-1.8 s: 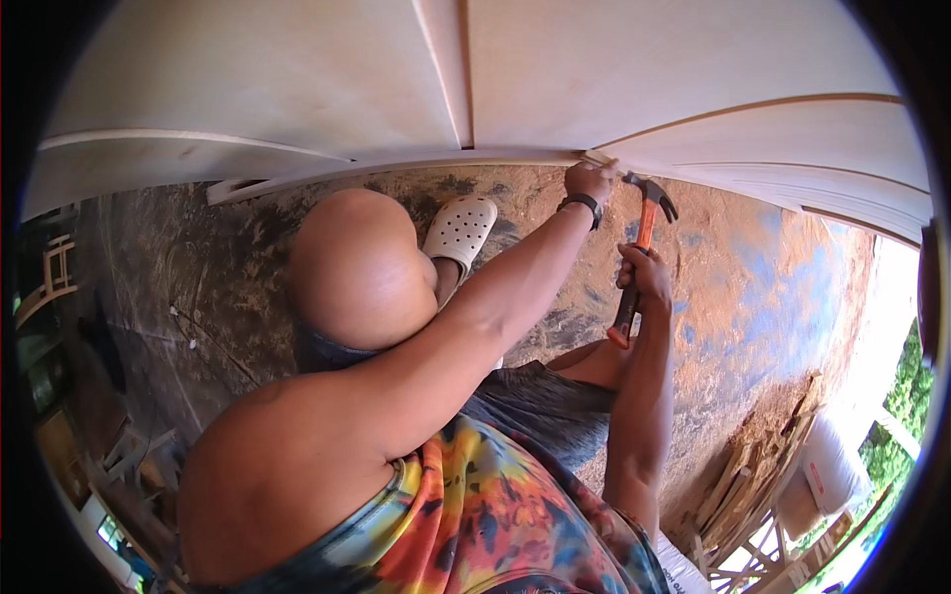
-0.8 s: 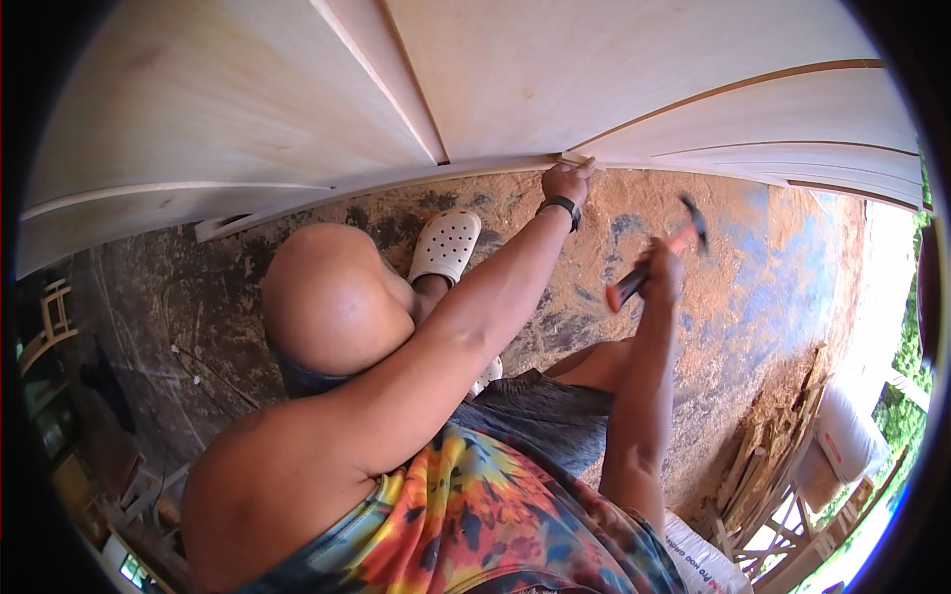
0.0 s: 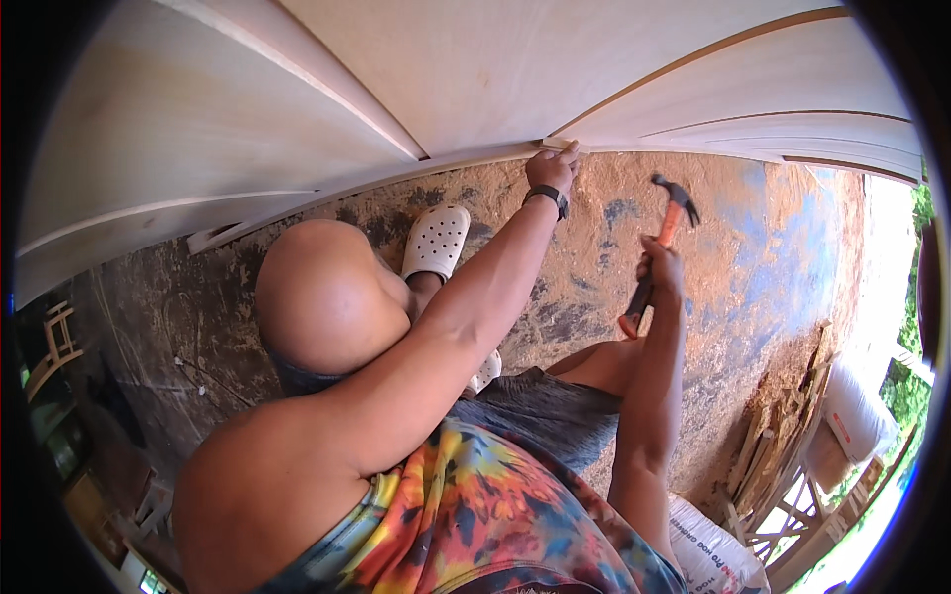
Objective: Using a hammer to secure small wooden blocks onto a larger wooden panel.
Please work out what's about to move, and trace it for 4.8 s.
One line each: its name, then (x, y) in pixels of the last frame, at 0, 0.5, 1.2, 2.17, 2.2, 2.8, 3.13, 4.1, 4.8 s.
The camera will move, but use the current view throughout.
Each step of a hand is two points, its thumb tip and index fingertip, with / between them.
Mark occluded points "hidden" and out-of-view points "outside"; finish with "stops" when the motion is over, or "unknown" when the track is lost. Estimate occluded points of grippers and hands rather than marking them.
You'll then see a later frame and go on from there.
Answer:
orange and black claw hammer: (663, 247) (650, 248) (631, 232) (697, 252) (687, 251) (698, 262) (768, 266) (852, 275) (841, 249)
small wooden block: (559, 146) (557, 141) (557, 142) (561, 140) (565, 142) (640, 163) (828, 59) (839, 34) (827, 22)
left hand: (577, 141)/(572, 151) (575, 138)/(573, 146) (575, 140)/(570, 150) (578, 139)/(572, 147) (582, 141)/(575, 148) (658, 165)/(646, 167) (862, 94)/(840, 95) unknown
right hand: (643, 237)/(643, 241) (627, 247)/(629, 248) (606, 234)/(615, 242) (659, 237)/(659, 242) (654, 239)/(654, 244) (670, 263)/(673, 266) (728, 272)/(733, 267) (806, 285)/(816, 266) (789, 273)/(798, 256)

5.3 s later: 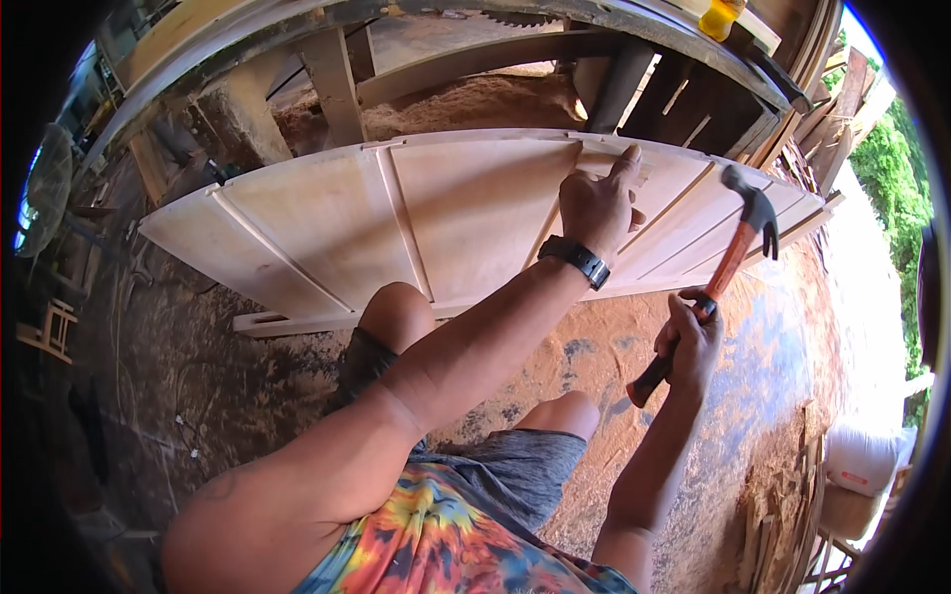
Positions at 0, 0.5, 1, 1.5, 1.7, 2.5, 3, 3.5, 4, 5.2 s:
orange and black claw hammer: (715, 288) (689, 279) (676, 313) (606, 369) (598, 371) (576, 349) (586, 352) (599, 362) (628, 357) (606, 346)
small wooden block: (611, 166) (607, 164) (608, 226) (524, 297) (526, 301) (527, 298) (522, 300) (522, 300) (526, 300) (530, 298)
left hand: (634, 151)/(631, 183) (635, 150)/(632, 186) (625, 220)/(624, 244) (539, 297)/(539, 305) (535, 295)/(537, 303) (531, 291)/(533, 302) (530, 295)/(531, 303) (532, 295)/(531, 301) (536, 295)/(535, 304) (536, 295)/(540, 300)
right hand: (664, 302)/(674, 296) (652, 310)/(662, 302) (644, 329)/(648, 326) (583, 378)/(588, 382) (577, 379)/(581, 383) (560, 359)/(566, 360) (568, 365)/(573, 365) (580, 369)/(585, 371) (602, 355)/(605, 359) (586, 345)/(589, 349)

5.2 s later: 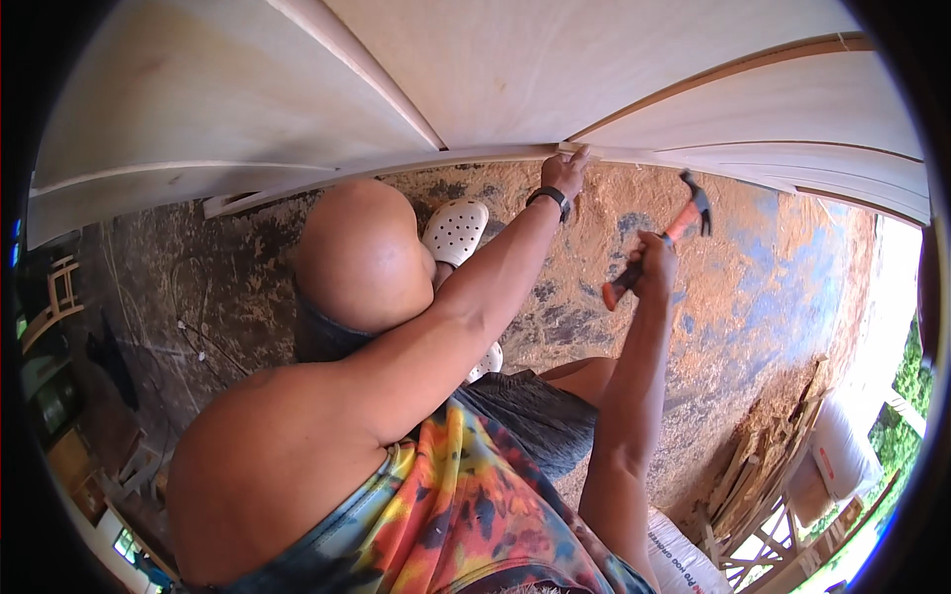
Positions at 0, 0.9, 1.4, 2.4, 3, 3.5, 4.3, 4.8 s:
orange and black claw hammer: (666, 238) (631, 236) (614, 238) (622, 246) (637, 243) (621, 240) (624, 239) (625, 247)
small wooden block: (575, 148) (549, 186) (559, 159) (559, 162) (561, 148) (558, 145) stops
left hand: (584, 147)/(587, 153) (560, 183)/(556, 194) (572, 158)/(570, 170) (558, 167)/(551, 158) (569, 147)/(570, 152) (563, 141)/(565, 150) (562, 140)/(564, 145) (561, 135)/(562, 141)
right hand: (642, 229)/(645, 235) (610, 230)/(617, 240) (594, 237)/(600, 242) (599, 240)/(603, 247) (617, 234)/(617, 245) (598, 239)/(603, 245) (600, 244)/(604, 249) (603, 250)/(608, 256)

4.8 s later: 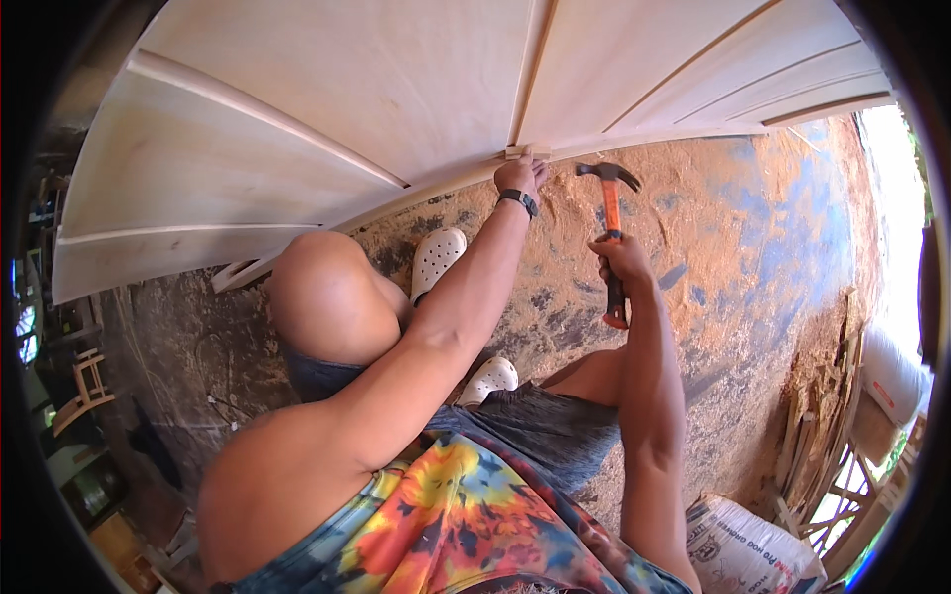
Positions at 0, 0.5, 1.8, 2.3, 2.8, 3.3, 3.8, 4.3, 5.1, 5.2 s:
orange and black claw hammer: (614, 235) (628, 208) (592, 180) (640, 180) (791, 259) (755, 267) (688, 266) (702, 254) (702, 198) (702, 206)
small wooden block: (526, 151) (526, 221) (519, 237) (602, 230) (806, 227) (821, 291) (802, 248) (705, 166) (599, 132) (608, 130)
left hand: (527, 144)/(531, 151) (527, 214)/(530, 224) (528, 236)/(515, 235) (558, 196)/(552, 195) (572, 247)/(570, 244) (829, 286)/(822, 296) (814, 248)/(805, 249) (714, 164)/(710, 168) (609, 128)/(606, 128) (616, 125)/(613, 128)
right hand: (592, 243)/(599, 248) (611, 199)/(616, 213) (581, 162)/(574, 168) (644, 157)/(615, 165) (788, 225)/(780, 219) (743, 269)/(738, 272) (676, 272)/(677, 283) (691, 248)/(694, 256) (698, 183)/(692, 198) (696, 191)/(690, 205)

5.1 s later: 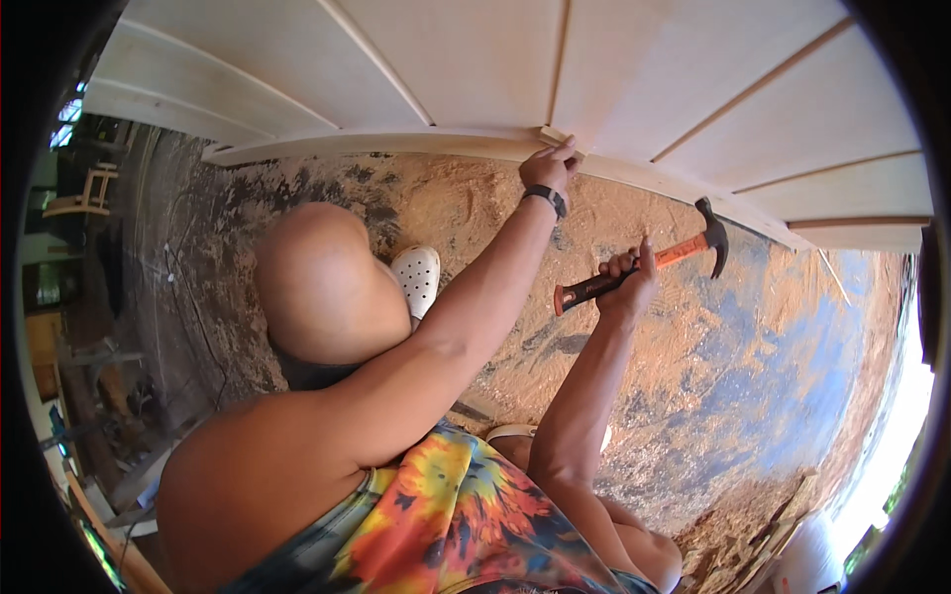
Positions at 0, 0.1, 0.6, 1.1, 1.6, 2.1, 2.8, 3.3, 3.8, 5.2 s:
orange and black claw hammer: (651, 260) (647, 271) (594, 248) (592, 247) (591, 248) (596, 249) (623, 246) (662, 270) (686, 298) (689, 275)
small wooden block: (559, 141) (569, 142) (567, 144) (567, 143) (570, 148) (565, 145) (567, 141) (640, 187) (665, 170) (660, 173)
left hand: (571, 140)/(570, 140) (580, 140)/(578, 143) (580, 141)/(575, 148) (579, 140)/(575, 151) (581, 144)/(575, 153) (575, 140)/(572, 152) (579, 139)/(579, 159) (651, 186)/(645, 191) (674, 168)/(670, 171) (670, 167)/(662, 174)
right hand: (652, 239)/(637, 254) (646, 247)/(633, 263) (572, 238)/(572, 245) (569, 237)/(572, 247) (583, 247)/(583, 256) (572, 243)/(576, 250) (597, 230)/(598, 238) (640, 254)/(642, 266) (670, 282)/(667, 290) (670, 271)/(675, 269)

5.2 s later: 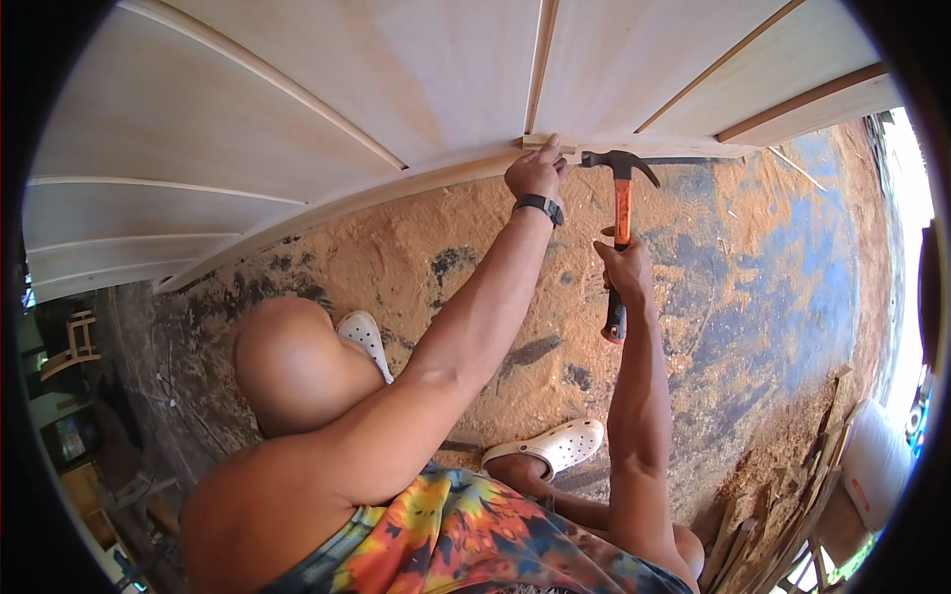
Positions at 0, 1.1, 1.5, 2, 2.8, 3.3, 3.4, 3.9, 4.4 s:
orange and black claw hammer: (621, 238) (652, 244) (736, 224) (798, 100) (606, 67) (580, 40) (440, 10) (479, 3) (808, 144)
small wooden block: (548, 146) (564, 122) outside outside hidden hidden hidden hidden hidden
left hand: (556, 135)/(553, 145) (567, 116)/(561, 129) outside (778, 26)/outside unknown
right hand: (598, 243)/(606, 237) (624, 242)/(628, 240) (704, 211)/(714, 198) (745, 70)/(751, 51) (498, 83)/(507, 41) (456, 19)/(450, 9) (382, 40)/(401, 35) (375, 38)/(402, 43) (769, 87)/(752, 81)

